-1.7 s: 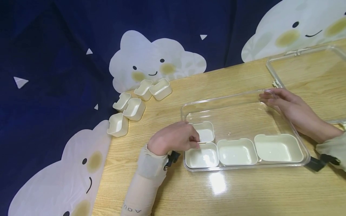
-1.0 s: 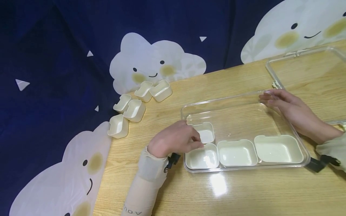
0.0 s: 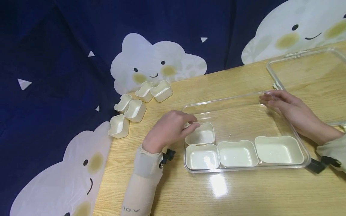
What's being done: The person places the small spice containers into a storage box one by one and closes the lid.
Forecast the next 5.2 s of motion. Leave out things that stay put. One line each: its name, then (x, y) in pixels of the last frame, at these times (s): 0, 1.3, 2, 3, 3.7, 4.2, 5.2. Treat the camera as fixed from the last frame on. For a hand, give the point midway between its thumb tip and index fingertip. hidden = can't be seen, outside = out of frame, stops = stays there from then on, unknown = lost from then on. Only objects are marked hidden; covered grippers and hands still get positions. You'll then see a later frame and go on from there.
left hand: (199, 125) (173, 104) (163, 94) (164, 96) (166, 100) (167, 100) (169, 101)

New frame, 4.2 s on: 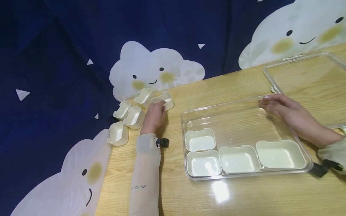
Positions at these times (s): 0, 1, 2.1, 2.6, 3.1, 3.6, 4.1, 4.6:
small cream spice container: (163, 101) (164, 103) (165, 104) (167, 105) (168, 104) (171, 101) (177, 99) (185, 99)
left hand: (167, 106) (169, 107) (170, 109) (171, 110) (172, 108) (176, 106) (182, 106) (186, 110)

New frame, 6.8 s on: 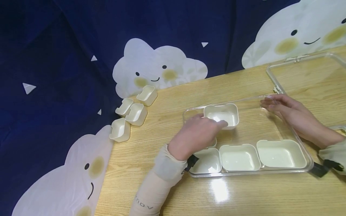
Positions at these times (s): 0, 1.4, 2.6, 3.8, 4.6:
small cream spice container: (222, 116) (230, 123) (232, 132) stops
left hand: (215, 131) (225, 135) (226, 142) (230, 148) (229, 148)

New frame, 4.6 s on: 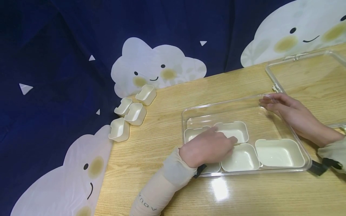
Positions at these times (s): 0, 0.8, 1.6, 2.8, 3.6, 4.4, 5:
left hand: (228, 147) (227, 148) (228, 144) (210, 127) (195, 111) (169, 101) (155, 100)

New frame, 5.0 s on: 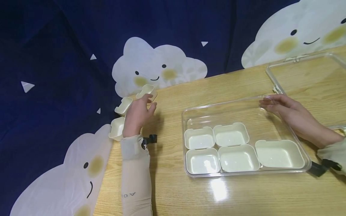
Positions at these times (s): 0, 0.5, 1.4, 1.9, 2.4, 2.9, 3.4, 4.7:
small cream spice container: (136, 113) (136, 113) (136, 111) (137, 111) (141, 111) (144, 109) (147, 104) (167, 94)
left hand: (155, 100) (144, 102) (148, 111) (146, 113) (147, 114) (149, 108) (152, 103) (175, 96)

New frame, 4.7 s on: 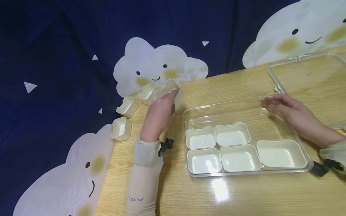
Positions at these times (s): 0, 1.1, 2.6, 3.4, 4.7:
small cream spice container: (168, 94) (215, 95) (268, 111) (269, 127) (271, 130)
left hand: (176, 96) (225, 103) (274, 123) (275, 135) (277, 136)

